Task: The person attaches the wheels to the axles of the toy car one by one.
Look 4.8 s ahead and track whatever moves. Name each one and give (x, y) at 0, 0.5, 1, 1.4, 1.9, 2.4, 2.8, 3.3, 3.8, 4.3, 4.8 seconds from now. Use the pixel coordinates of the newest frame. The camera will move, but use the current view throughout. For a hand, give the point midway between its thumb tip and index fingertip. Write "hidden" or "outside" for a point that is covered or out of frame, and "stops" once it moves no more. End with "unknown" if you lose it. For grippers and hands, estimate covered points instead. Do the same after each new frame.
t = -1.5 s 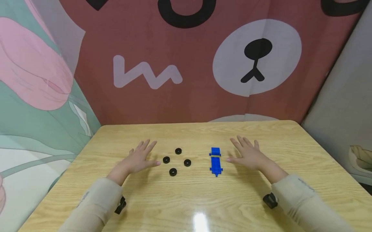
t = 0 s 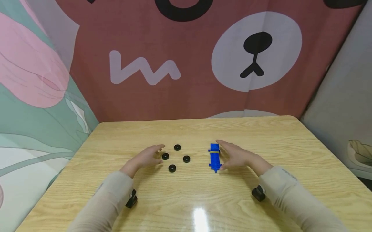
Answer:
blue toy car body: (215, 157) (215, 157) (215, 157) (215, 157) (215, 157) (214, 157) (214, 156) (210, 155) (209, 157) stops
black toy wheel: (165, 156) (165, 156) (165, 156) (166, 156) (165, 157) (163, 158) (161, 157) (165, 155) (172, 153) (179, 152) (187, 151)
left hand: (166, 153) (167, 156) (168, 157) (169, 158) (169, 158) (166, 159) (165, 158) (168, 155) (175, 153) (182, 153) (190, 153)

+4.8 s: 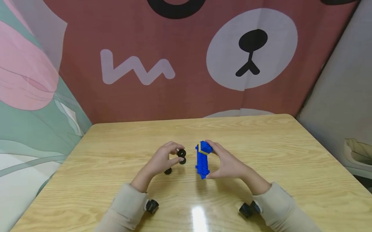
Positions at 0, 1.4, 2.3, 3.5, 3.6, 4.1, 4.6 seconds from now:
black toy wheel: (181, 153) (188, 150) (194, 153) (197, 155) (198, 155) stops
left hand: (185, 155) (192, 150) (198, 154) (198, 150) stops
right hand: (207, 158) (202, 161) (204, 152) stops

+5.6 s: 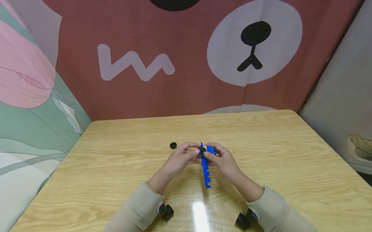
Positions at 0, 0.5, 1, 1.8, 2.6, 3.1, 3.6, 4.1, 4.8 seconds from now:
blue toy car body: (206, 165) (207, 164) (203, 162) (202, 161) (210, 160) (214, 156) (213, 153) (211, 149) (213, 147)
black toy wheel: (202, 153) (203, 152) (199, 148) (199, 147) (207, 146) (213, 141) (213, 138) (213, 134) (214, 132)
left hand: (202, 149) (202, 148) (199, 146) (192, 147) (172, 155) (168, 165) (170, 170) (171, 172) (172, 173)
right hand: (206, 150) (206, 149) (204, 147) (205, 148) (215, 149) (220, 144) (220, 140) (219, 136) (221, 134)

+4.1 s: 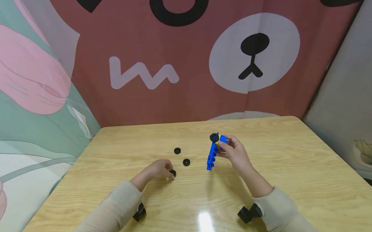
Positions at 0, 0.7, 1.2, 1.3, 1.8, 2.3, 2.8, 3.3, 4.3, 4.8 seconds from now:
blue toy car body: (213, 152) (215, 150) (216, 147) (216, 146) (221, 145) (219, 144) (218, 144) (220, 140) stops
black toy wheel: (214, 137) (216, 136) (218, 133) (219, 132) (222, 131) (223, 130) (221, 131) (226, 130) stops
black toy wheel: (173, 173) (173, 174) (177, 167) (179, 166) (192, 158) (201, 151) (206, 149) stops
left hand: (174, 175) (176, 176) (179, 169) (182, 168) (196, 161) (205, 152) (210, 151) (211, 148) stops
right hand: (221, 140) (222, 137) (225, 136) (226, 135) (229, 134) (228, 133) (230, 137) (230, 139) (228, 141) (224, 140)

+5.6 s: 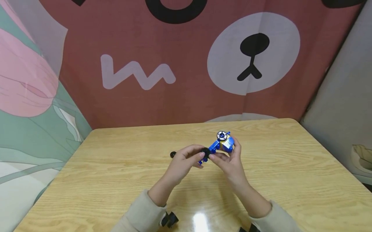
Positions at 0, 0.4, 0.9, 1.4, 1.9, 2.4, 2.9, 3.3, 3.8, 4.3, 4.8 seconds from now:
black toy wheel: (205, 153) (205, 157) (206, 158) (206, 158) (213, 166) (210, 162) (209, 161) (207, 161) (208, 162) (206, 159) (202, 156)
left hand: (207, 152) (207, 155) (208, 156) (209, 156) (213, 162) (211, 158) (209, 157) (208, 157) (208, 159) (207, 157) (202, 153)

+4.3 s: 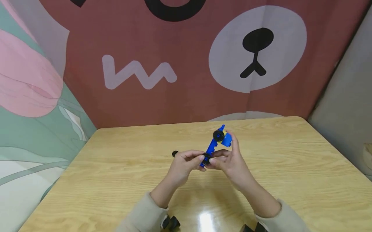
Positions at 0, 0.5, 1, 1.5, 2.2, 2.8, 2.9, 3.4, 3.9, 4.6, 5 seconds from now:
blue toy car body: (213, 146) (212, 144) (210, 147) (210, 147) (210, 151) (209, 155) (209, 156) (213, 158) (218, 158) (220, 157) (222, 155)
black toy wheel: (219, 135) (216, 133) (218, 136) (217, 135) (219, 142) hidden hidden hidden (232, 163) stops
black toy wheel: (206, 159) (202, 156) (197, 150) (194, 147) (195, 146) (198, 150) (199, 152) (203, 165) (210, 169) (212, 166) (213, 163)
left hand: (207, 157) (202, 153) (202, 156) (198, 153) (194, 147) (195, 152) (196, 154) (200, 160) (193, 162) (189, 167) (191, 164)
right hand: (219, 144) (223, 141) (224, 146) (226, 143) (224, 143) (220, 151) (219, 153) (221, 156) (225, 151) (226, 152) (229, 149)

